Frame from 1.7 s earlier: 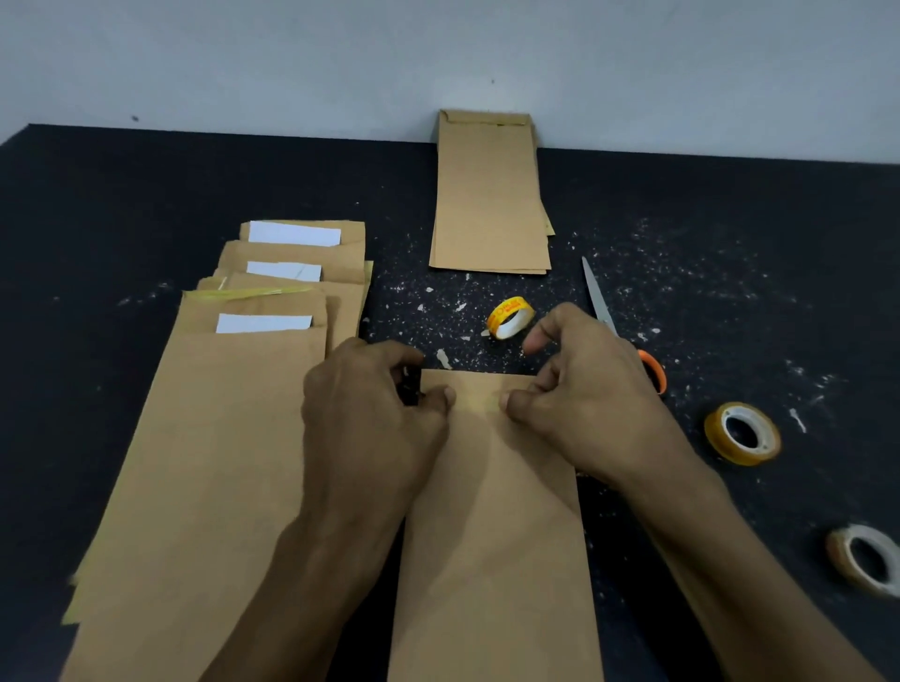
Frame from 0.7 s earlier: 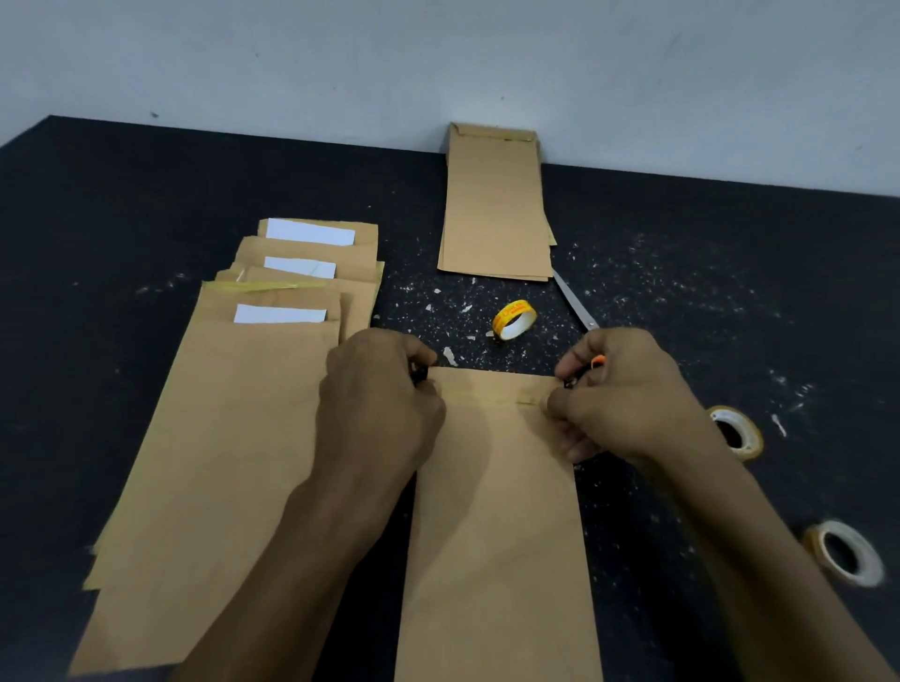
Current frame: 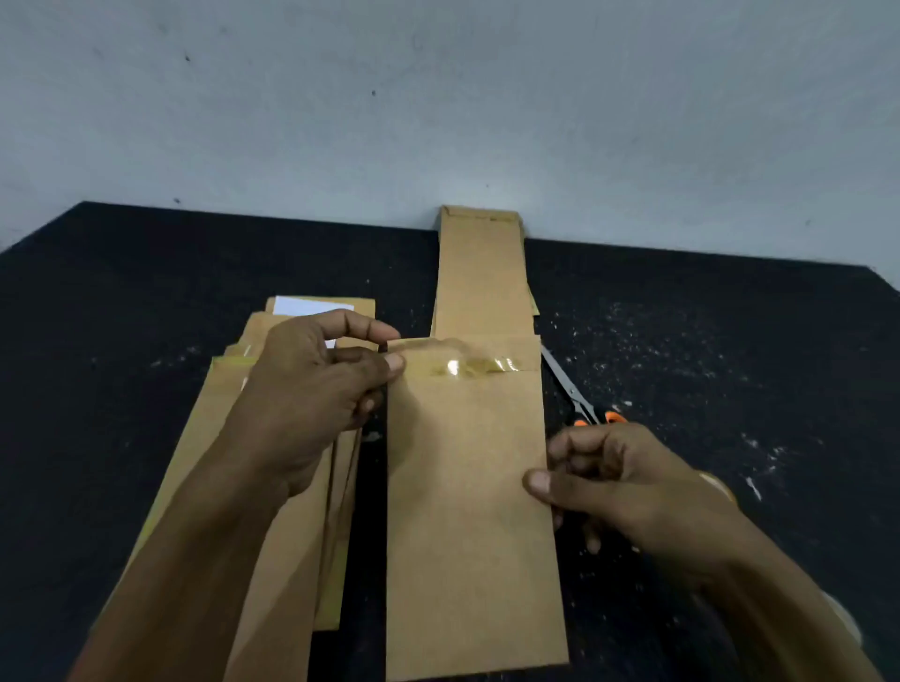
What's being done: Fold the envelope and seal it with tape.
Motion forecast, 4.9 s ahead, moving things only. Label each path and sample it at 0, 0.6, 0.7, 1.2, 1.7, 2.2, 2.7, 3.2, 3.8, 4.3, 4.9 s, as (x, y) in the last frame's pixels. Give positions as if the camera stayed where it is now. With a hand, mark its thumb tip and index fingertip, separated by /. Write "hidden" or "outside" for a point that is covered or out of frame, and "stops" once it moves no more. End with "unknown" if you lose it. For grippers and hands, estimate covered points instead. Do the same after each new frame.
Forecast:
brown paper envelope: (471, 499) (490, 314) (485, 291) (483, 269) (482, 254) stops
brown paper envelope: (253, 562) (253, 562) (253, 562) (253, 562) (253, 562) (248, 459) (221, 491) (195, 451) (219, 405) (261, 380) (456, 448)
left hand: (394, 360)/(398, 345) (456, 271)/(454, 273) (453, 253)/(447, 258) (455, 246)/(442, 250) (446, 236)/(434, 228) (289, 373)/(233, 365) (260, 411)/(210, 362) (268, 358)/(237, 260) (310, 266)/(300, 199) (319, 239)/(314, 194) (382, 300)/(421, 311)
right hand: (528, 480)/(530, 489) (532, 296)/(527, 304) (524, 272)/(524, 277) (517, 251)/(523, 243) (473, 259)/(480, 249) (347, 356)/(351, 352) (342, 394)/(345, 389) (315, 336)/(298, 277) (385, 309)/(350, 254) (401, 276)/(390, 250) (542, 343)/(500, 319)

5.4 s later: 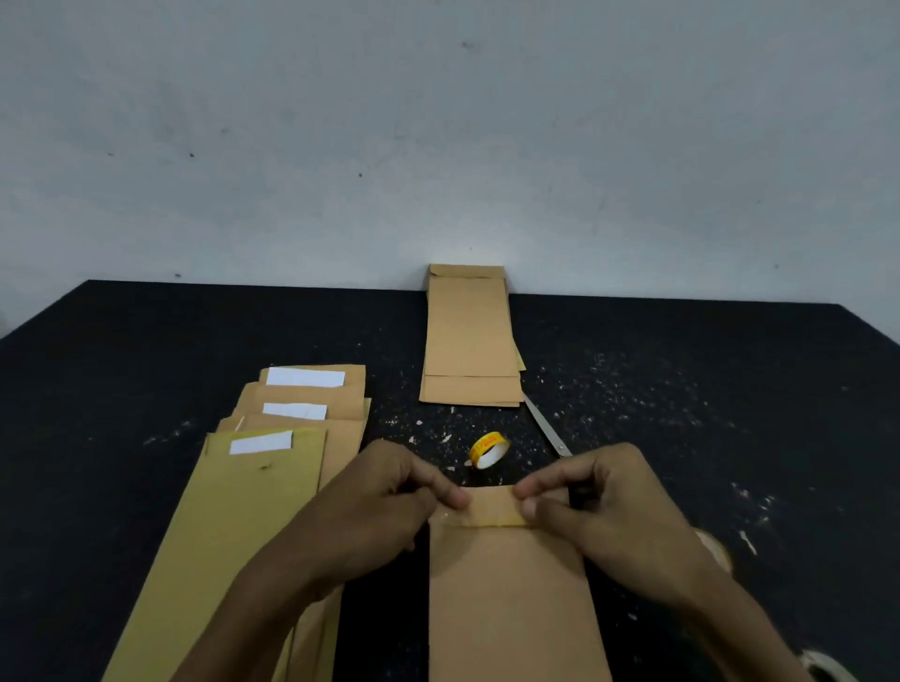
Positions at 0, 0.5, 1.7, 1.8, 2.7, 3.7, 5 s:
small yellow tape roll: (489, 450) (489, 450) (480, 435) (479, 438) (488, 448) (505, 431) (488, 493)
orange and black scissors: (560, 446) (560, 446) (560, 446) (560, 446) (560, 446) hidden (583, 428)
left hand: (424, 488)/(472, 506) (454, 475)/(471, 472) (511, 421)/(496, 433) (501, 415)/(501, 432) (484, 424)/(510, 401) (492, 377)/(455, 287) (485, 454)/(473, 329)
right hand: (522, 504)/(509, 497) (515, 491)/(502, 488) (520, 485)/(499, 486) (520, 486)/(498, 487) (489, 475)/(482, 441) (516, 436)/(492, 463) (567, 459)/(559, 425)

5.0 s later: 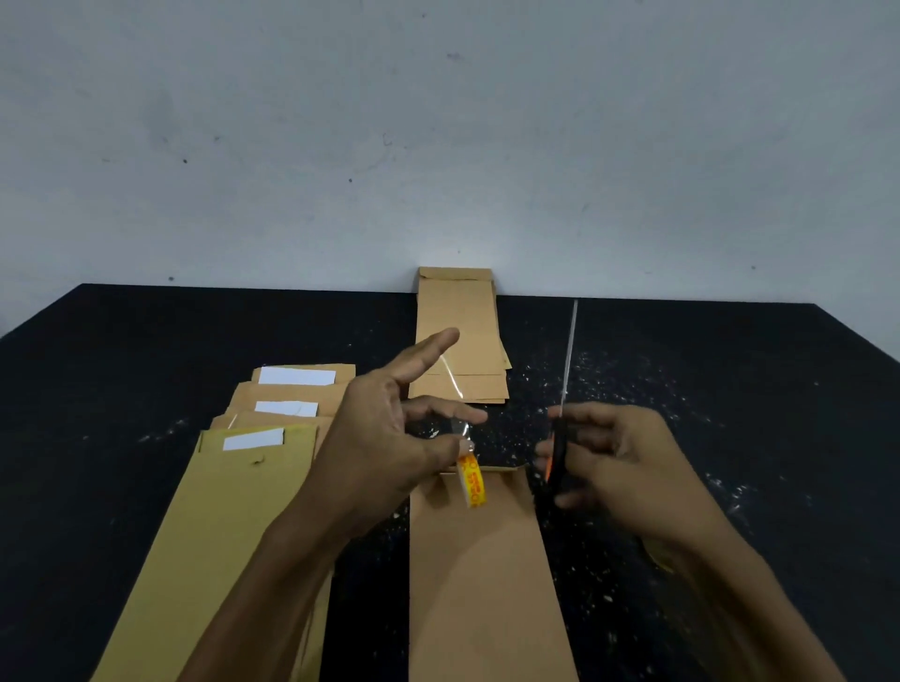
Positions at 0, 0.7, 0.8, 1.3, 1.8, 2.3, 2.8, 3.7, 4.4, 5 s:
small yellow tape roll: (471, 481) (358, 489) (359, 498) (382, 469) (437, 469) (465, 488) (484, 410) (474, 430) (468, 434) (468, 434)
orange and black scissors: (561, 419) (486, 496) (488, 498) (523, 484) (566, 436) (564, 454) stops
strip of clear tape: hidden hidden hidden (392, 355) (428, 351) (462, 366) (419, 373) hidden (420, 347) (445, 364)
left hand: (469, 444)/(456, 326) (384, 451)/(419, 329) (384, 458)/(424, 339) (396, 433)/(416, 306) (447, 434)/(448, 304) (494, 441)/(483, 309) (479, 424)/(446, 354) (478, 421)/(457, 415) (334, 315)/(386, 285) (365, 343)/(411, 297)
right hand: (547, 450)/(539, 417) (503, 551)/(478, 509) (500, 554)/(477, 510) (536, 537)/(516, 494) (550, 455)/(585, 439) (474, 437)/(456, 448) (503, 379)/(496, 377) (488, 420)/(486, 415) (472, 380)/(467, 377) (449, 386)/(454, 394)

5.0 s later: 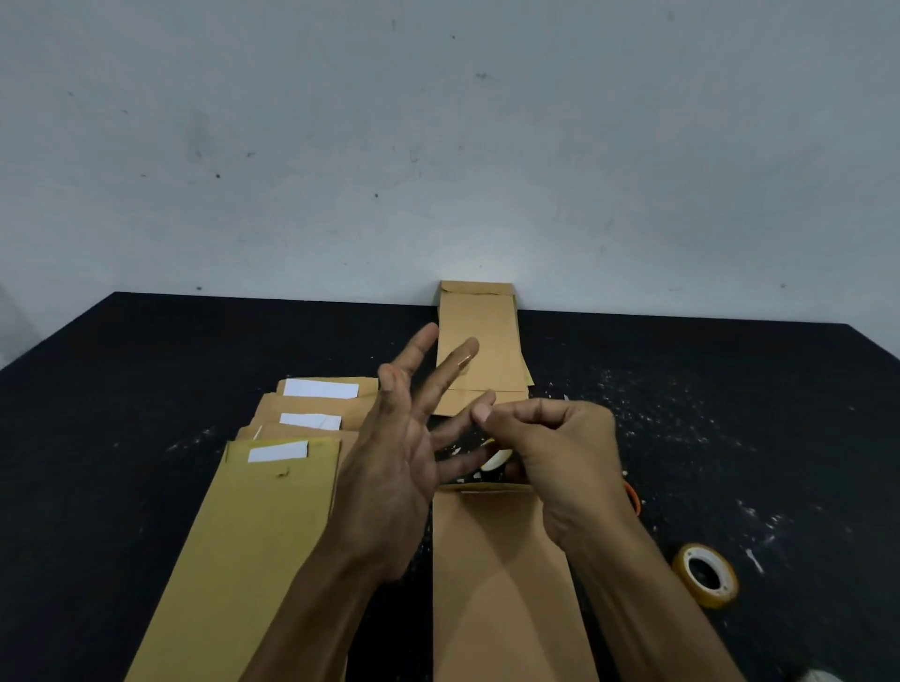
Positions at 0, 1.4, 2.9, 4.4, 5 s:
brown paper envelope: (505, 591) (505, 591) (505, 591) (516, 643) (517, 649)
strip of clear tape: (474, 384) (476, 392) (487, 467) (488, 513) (486, 520)
left hand: (397, 364)/(441, 317) (448, 404)/(442, 321) (449, 438)/(455, 457) (483, 496)/(466, 508) (488, 500)/(460, 506)
right hand: (476, 406)/(481, 414) (496, 431)/(493, 433) (531, 492)/(507, 459) (490, 505)/(502, 472) (495, 510)/(494, 474)

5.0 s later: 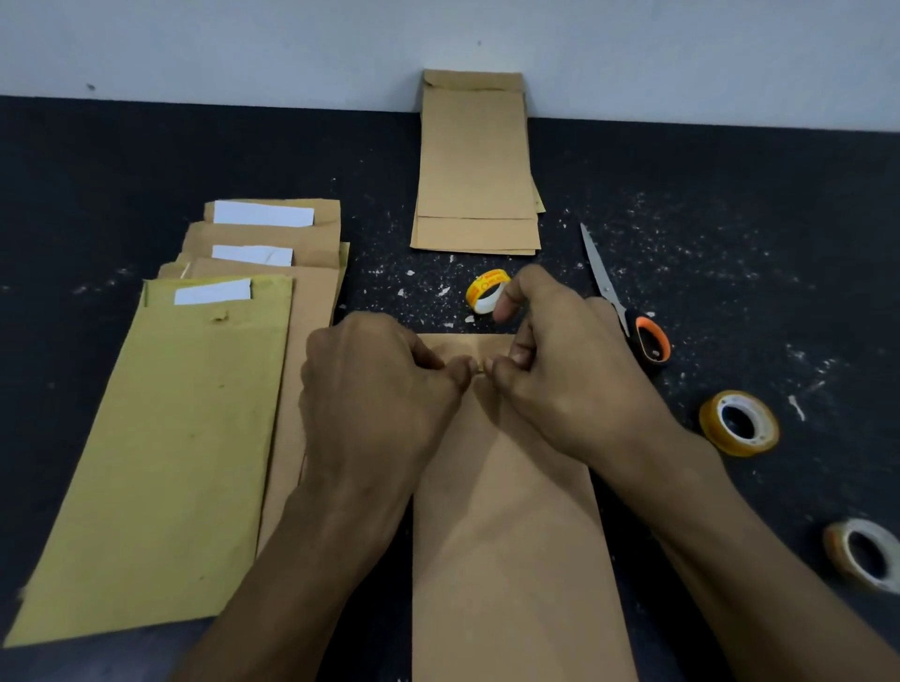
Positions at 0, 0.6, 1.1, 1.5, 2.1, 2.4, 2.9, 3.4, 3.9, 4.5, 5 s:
brown paper envelope: (512, 499) (514, 504) (512, 502) (512, 501) (506, 498) (502, 367) (501, 182) (480, 139) (475, 127) (480, 137) (480, 137)
yellow-green envelope: (172, 443) (172, 443) (172, 443) (172, 443) (172, 443) (172, 443) (172, 443) (172, 443) (172, 443) (183, 393) (117, 402)
strip of clear tape: (480, 368) (473, 364) (489, 365) (498, 366) (479, 360) (473, 229) (498, 91) (477, 81) stops
left hand: (483, 346)/(448, 354) (437, 355)/(472, 330) (436, 366)/(494, 346) (446, 365)/(489, 356) (433, 352)/(448, 339) (400, 209)/(408, 185) (446, 181)/(444, 170) (440, 139)/(435, 131) (444, 121)/(428, 103) (251, 309)/(137, 260) (170, 286)/(152, 241)
right hand: (491, 358)/(491, 315) (484, 360)/(498, 318) (489, 367)/(513, 322) (524, 373)/(530, 354) (525, 369)/(551, 347) (537, 377)/(520, 356) (516, 202)/(526, 171) (489, 150)/(517, 142) (473, 140)/(507, 101) (302, 246)/(314, 207) (291, 260)/(293, 227)

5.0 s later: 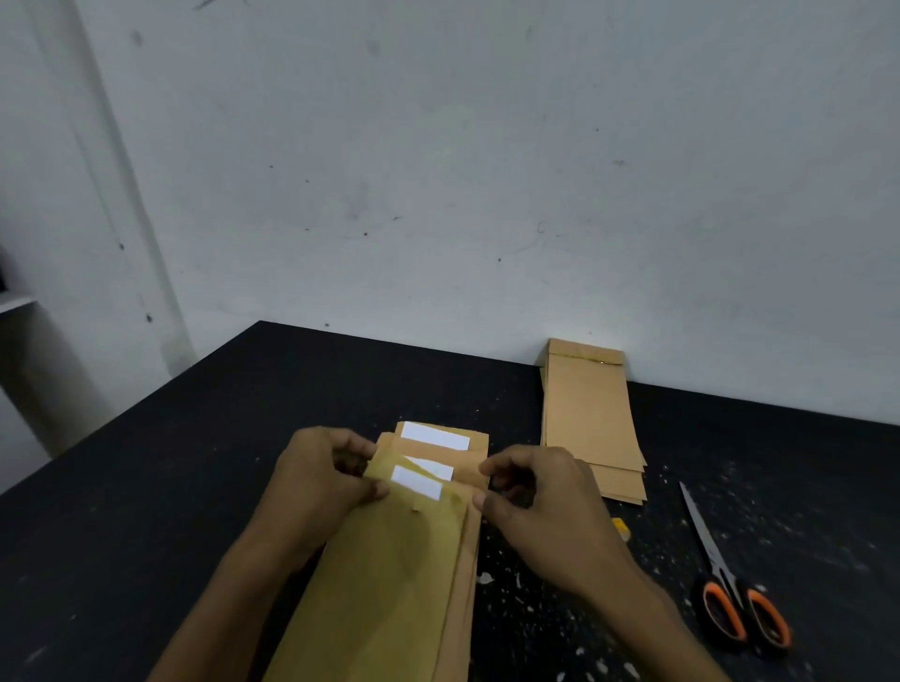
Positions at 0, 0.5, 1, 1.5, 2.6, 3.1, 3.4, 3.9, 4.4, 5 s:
yellow-green envelope: (377, 584) (481, 534) (501, 524) (509, 529) outside outside outside outside stops
small yellow tape roll: (620, 529) (620, 529) (620, 529) (620, 529) (620, 529) (620, 529) (620, 529) (613, 535) (604, 523) (597, 548)
left hand: (387, 489)/(385, 456) (449, 407)/(455, 396) (479, 370)/(493, 403) (494, 383)/(511, 412) (557, 581)/(586, 562) (570, 573)/(568, 572) (619, 513)/(599, 525) (654, 522)/(635, 531) (638, 510)/(616, 523) (597, 527)/(641, 525)
right hand: (473, 487)/(476, 463) (515, 457)/(521, 392) (525, 459)/(536, 420) (537, 470)/(556, 429) (669, 595)/(638, 568) (640, 595)/(633, 592) (643, 592)/(626, 590) (638, 599)/(623, 595) (644, 599)/(623, 588) (635, 602)/(623, 581)

